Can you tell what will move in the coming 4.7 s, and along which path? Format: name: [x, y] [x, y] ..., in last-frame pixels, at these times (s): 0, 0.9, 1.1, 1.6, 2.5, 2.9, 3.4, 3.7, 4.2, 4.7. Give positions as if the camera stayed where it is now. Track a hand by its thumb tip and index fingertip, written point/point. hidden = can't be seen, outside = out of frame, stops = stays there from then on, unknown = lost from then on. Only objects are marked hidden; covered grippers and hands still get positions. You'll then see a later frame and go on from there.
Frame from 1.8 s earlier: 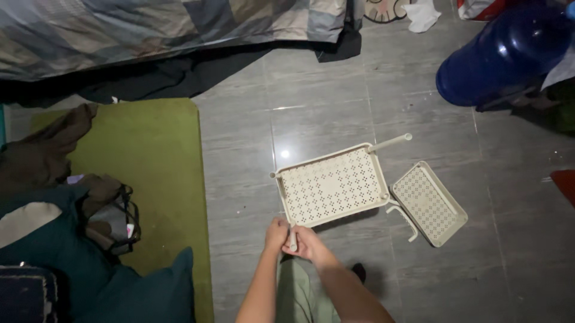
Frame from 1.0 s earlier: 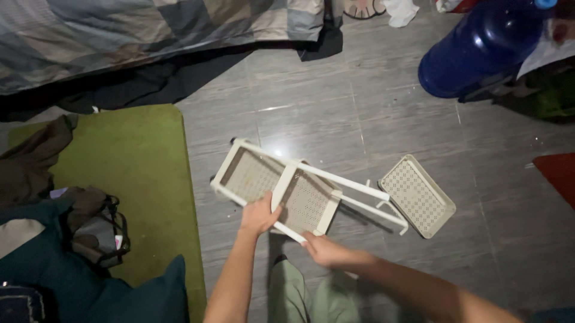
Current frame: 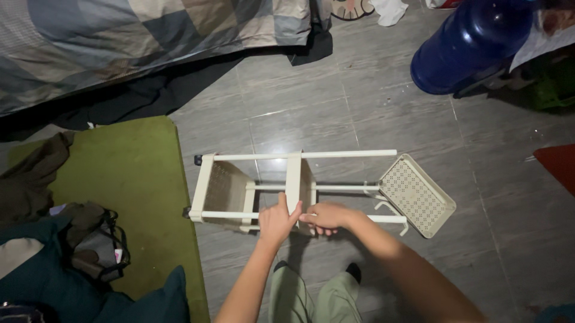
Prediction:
cream plastic tiered cart: [265, 190] [273, 191] [269, 190] [278, 162] [273, 180] [274, 194] [264, 209] [270, 191] [270, 184] [268, 176]
white plastic tube: [354, 219] [359, 216] [358, 216] [329, 231] [360, 222] [356, 227] [338, 233] [346, 220] [334, 242] [344, 228]
white plastic tube: [347, 188] [367, 190] [363, 165] [379, 135] [364, 162] [364, 178] [347, 184] [359, 158] [360, 165] [361, 173]
left hand: [300, 204]/[284, 202] [301, 198]/[285, 190] [302, 198]/[286, 190] [293, 191]/[282, 184] [308, 202]/[296, 205] [304, 210]/[292, 218] [292, 221]/[282, 229] [293, 209]/[285, 213] [294, 212]/[283, 208] [294, 201]/[282, 201]
right hand: [301, 220]/[311, 225] [304, 219]/[315, 209] [307, 224]/[316, 215] [299, 214]/[303, 232] [314, 224]/[324, 216] [314, 232]/[320, 222] [321, 235]/[326, 234] [324, 228]/[327, 219] [319, 231]/[325, 245] [317, 229]/[329, 225]

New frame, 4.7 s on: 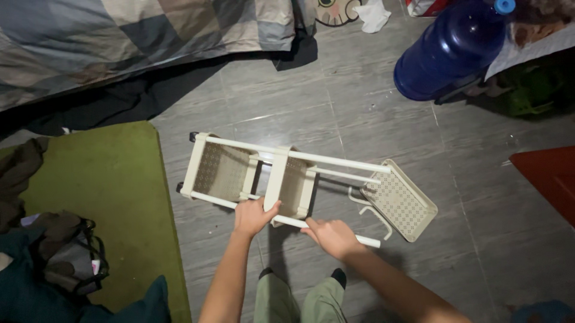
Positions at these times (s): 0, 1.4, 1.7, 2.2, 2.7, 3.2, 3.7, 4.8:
cream plastic tiered cart: [253, 179] [242, 184] [248, 184] [274, 183] [279, 198] [277, 203] stops
white plastic tube: [329, 231] [333, 204] [325, 200] [354, 201] [437, 209] [472, 204] [499, 209] [485, 213]
white plastic tube: [347, 176] [337, 181] [343, 179] [369, 158] [355, 161] [328, 164] stops
left hand: [280, 204]/[268, 205] [263, 204]/[251, 208] [269, 203]/[258, 206] [265, 189]/[260, 199] [231, 220]/[227, 218] [356, 217]/[350, 196] [388, 199]/[392, 193] [393, 198]/[397, 195]
right hand: [302, 232]/[314, 228] [306, 198]/[307, 189] [301, 194]/[301, 186] [349, 199]/[340, 200] [393, 209]/[395, 197] [382, 207]/[375, 192] [419, 218]/[422, 208] [436, 242]/[438, 236]

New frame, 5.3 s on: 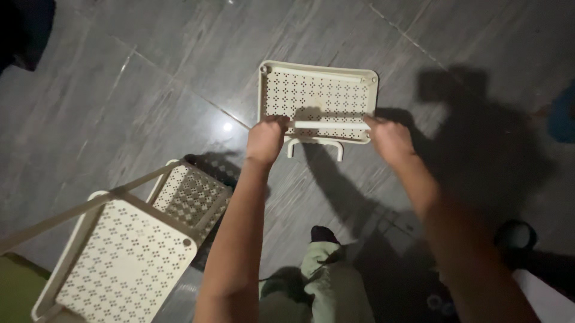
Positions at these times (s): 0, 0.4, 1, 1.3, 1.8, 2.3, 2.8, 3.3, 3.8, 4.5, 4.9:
white plastic tube: [325, 126] [322, 129] [315, 130] [355, 96] stops
left hand: [283, 126]/[286, 122] [280, 133]/[281, 133] [281, 130]/[285, 118] [271, 138]/[277, 120] [242, 204]/[239, 182] outside outside outside outside outside outside
right hand: [368, 132]/[365, 118] [360, 139]/[358, 128] [362, 139]/[358, 124] [373, 136]/[367, 114] [301, 161]/[289, 134] outside/[148, 301] outside outside outside outside outside

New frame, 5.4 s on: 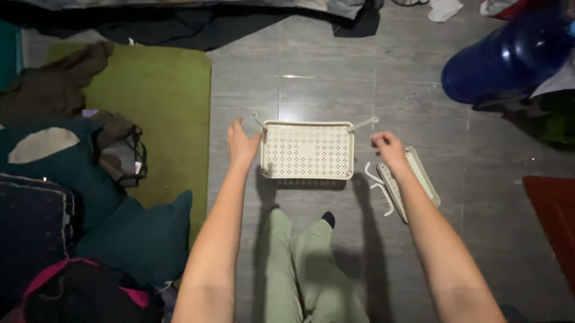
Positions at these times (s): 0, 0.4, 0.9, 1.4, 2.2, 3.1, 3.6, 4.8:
cream plastic tiered cart: [307, 151] [310, 146] [311, 151] [303, 163] [299, 165] [283, 159] [284, 166] [277, 171]
white plastic tube: [363, 124] [360, 119] [369, 130] [363, 167] [355, 192] [356, 185] [357, 198] [350, 198]
left hand: [259, 135]/[240, 118] [265, 123]/[268, 109] [264, 126]/[266, 121] [309, 155]/[313, 145] [332, 156]/[326, 146] [321, 144]/[321, 137] [323, 149]/[323, 147] [319, 156]/[319, 150]
right hand: [376, 137]/[373, 139] [364, 113]/[363, 112] [375, 126]/[371, 131] [359, 159]/[351, 162] [357, 185]/[353, 192] [359, 170]/[344, 180] [340, 170]/[344, 182] [341, 169]/[336, 177]

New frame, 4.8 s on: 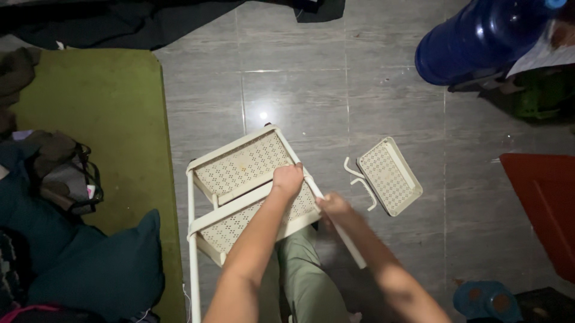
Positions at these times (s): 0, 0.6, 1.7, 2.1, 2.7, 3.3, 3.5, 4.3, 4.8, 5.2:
cream plastic tiered cart: [252, 196] [250, 182] [251, 181] [252, 185] [251, 191] [274, 168] [292, 150] stops
white plastic tube: [335, 222] [334, 215] [336, 217] [332, 213] [340, 210] [341, 186] [343, 181] [348, 169] [392, 172] [424, 188]
left hand: [296, 176]/[296, 169] [297, 162]/[296, 160] [295, 161]/[296, 158] [297, 165]/[295, 160] [297, 171]/[297, 170] [296, 157]/[298, 150] [286, 177]/[281, 170] [331, 167]/[338, 173] [380, 176]/[376, 167] [408, 185]/[419, 181]
right hand: [322, 194]/[317, 202] [318, 190]/[322, 196] [319, 182]/[314, 192] [316, 203]/[324, 203] [325, 201]/[334, 200] [329, 181]/[332, 173] [330, 176]/[334, 167] [366, 154]/[365, 148] [423, 176]/[432, 166] [431, 212]/[436, 203]

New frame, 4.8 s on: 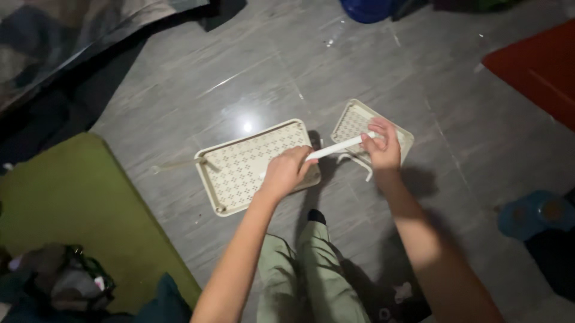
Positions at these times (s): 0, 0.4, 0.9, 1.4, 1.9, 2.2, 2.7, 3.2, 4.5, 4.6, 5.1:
white plastic tube: [323, 153] [361, 151] [385, 149] [374, 149] [351, 159] [346, 158] [348, 157] [374, 134] stops
left hand: [316, 161]/[310, 153] [354, 153]/[362, 144] [359, 144]/[366, 136] [346, 138]/[355, 133] [327, 155]/[327, 151] [323, 155]/[325, 148] [334, 152]/[333, 138] [340, 189]/[334, 172] outside/[185, 322] outside outside
right hand: [364, 137]/[370, 123] [398, 164]/[398, 153] [409, 167]/[412, 159] [391, 167]/[393, 161] [368, 173]/[369, 168] [364, 172]/[365, 166] [360, 170]/[365, 162] [361, 191]/[369, 178] [327, 270]/[319, 235] [324, 280]/[320, 245] [343, 310]/[348, 270]

